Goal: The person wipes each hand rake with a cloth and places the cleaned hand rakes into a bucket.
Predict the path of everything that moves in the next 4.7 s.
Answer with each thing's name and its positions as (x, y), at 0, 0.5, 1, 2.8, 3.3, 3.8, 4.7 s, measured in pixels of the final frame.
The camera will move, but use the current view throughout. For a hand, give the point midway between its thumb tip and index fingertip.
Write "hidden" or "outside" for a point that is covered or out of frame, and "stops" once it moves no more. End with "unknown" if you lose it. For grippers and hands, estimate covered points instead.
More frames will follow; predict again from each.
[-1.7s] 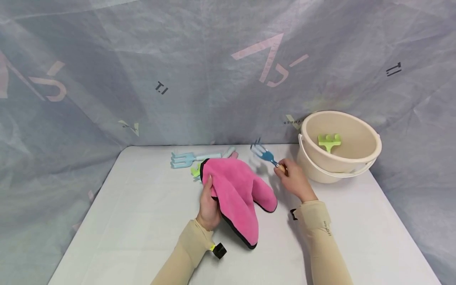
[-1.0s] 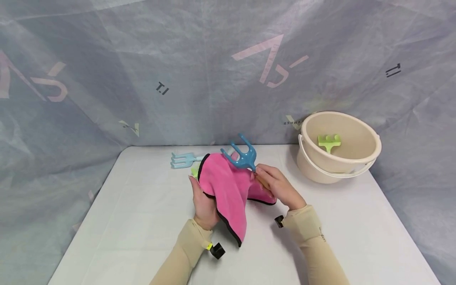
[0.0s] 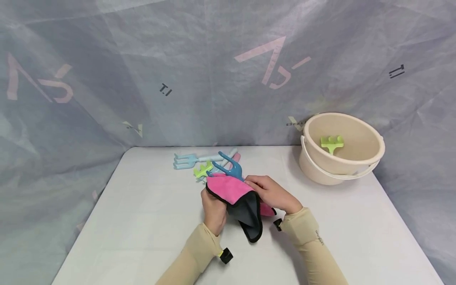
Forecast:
pink and gray cloth: (239, 201) (230, 196) (227, 201) hidden hidden (223, 202) hidden
blue hand rake with wooden handle: (236, 171) (237, 173) (236, 180) (226, 174) (226, 177) stops
left hand: (229, 182) (213, 178) (209, 174) unknown
right hand: (245, 188) (248, 192) (250, 195) (238, 196) stops

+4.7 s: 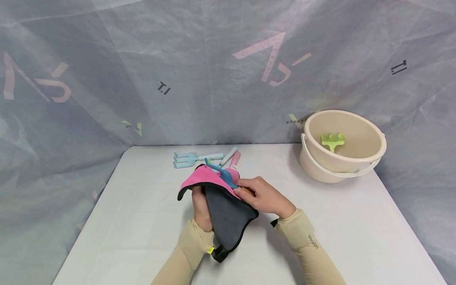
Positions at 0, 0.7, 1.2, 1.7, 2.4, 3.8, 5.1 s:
pink and gray cloth: hidden (220, 197) (226, 199) (232, 202) (213, 184) (223, 194) (235, 199)
blue hand rake with wooden handle: (228, 178) (234, 179) (241, 180) (257, 193) (251, 195) (232, 190) (232, 171)
right hand: (241, 195) (248, 195) (257, 191) (255, 198) (246, 203) (236, 196) (243, 187)

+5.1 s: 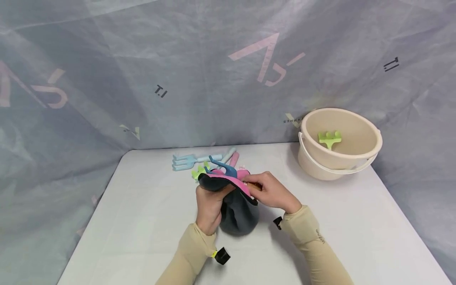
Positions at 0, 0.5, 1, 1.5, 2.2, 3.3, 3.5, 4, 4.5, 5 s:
pink and gray cloth: (234, 199) (231, 198) (209, 179) (231, 180) (216, 162) (216, 170) (212, 168) (209, 171) (220, 172) (231, 179)
blue hand rake with wooden handle: (231, 172) (237, 173) (259, 160) (237, 165) (221, 177) (223, 150) (218, 150) (221, 152) (224, 153) (246, 158)
left hand: (231, 179) (227, 179) (192, 161) (218, 165) (208, 172) (237, 171) (232, 170) (225, 174) (237, 178) (233, 178)
right hand: (242, 188) (246, 187) (265, 174) (246, 177) (228, 191) (241, 188) (237, 190) (237, 191) (244, 184) (249, 176)

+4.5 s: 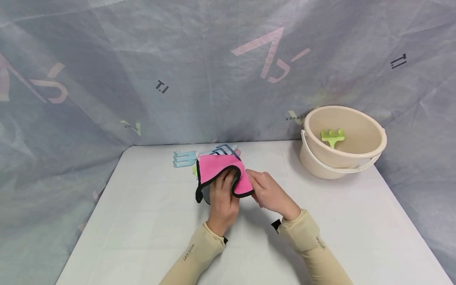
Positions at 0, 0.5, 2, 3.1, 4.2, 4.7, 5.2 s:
pink and gray cloth: (222, 170) (232, 177) (248, 216) (246, 218) (248, 216) (249, 212) (245, 211)
blue hand rake with wooden handle: (225, 151) (247, 156) (257, 184) (266, 175) (280, 169) (279, 169) (274, 167)
left hand: (239, 177) (234, 176) (257, 193) (254, 192) (254, 193) (247, 188) (237, 180)
right hand: (245, 183) (251, 175) (256, 168) (277, 156) (296, 148) (298, 150) (295, 151)

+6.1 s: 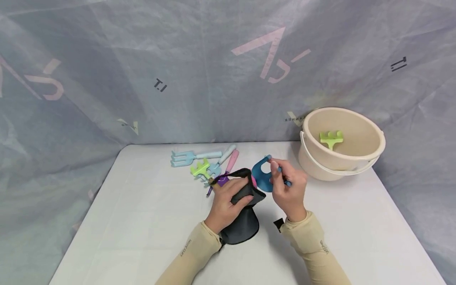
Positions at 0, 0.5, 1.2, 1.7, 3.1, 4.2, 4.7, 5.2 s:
pink and gray cloth: (242, 211) (243, 228) (240, 221) (247, 217) (249, 197) (225, 215) (226, 222) (226, 223)
blue hand rake with wooden handle: (261, 177) (251, 190) (262, 178) (280, 168) (257, 172) (325, 148) (360, 143) hidden
left hand: (253, 188) (253, 204) (255, 193) (248, 183) (255, 190) (225, 189) (233, 201) (233, 202)
right hand: (271, 164) (256, 175) (272, 160) (302, 150) (269, 166) (364, 135) (389, 144) (341, 143)

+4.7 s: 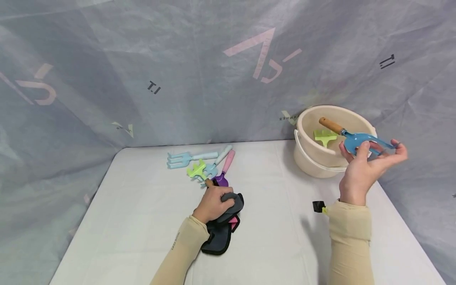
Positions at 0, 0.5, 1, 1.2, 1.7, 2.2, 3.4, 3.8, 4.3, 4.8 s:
pink and gray cloth: (223, 222) (223, 222) (223, 223) (222, 223) (219, 229) (218, 234) (220, 214) (229, 207) (231, 217) (223, 214)
purple hand rake with pink handle: (222, 175) (222, 175) (222, 175) (222, 175) (222, 175) (223, 184) (270, 158) (251, 172) (233, 180) (234, 185)
left hand: (230, 201) (230, 202) (230, 202) (230, 201) (228, 209) (229, 217) (217, 183) (216, 178) (229, 191) (216, 181)
right hand: (379, 140) (334, 140) (332, 138) (322, 136) (239, 158) (229, 175) (278, 173) (255, 189) (240, 200) (240, 207)

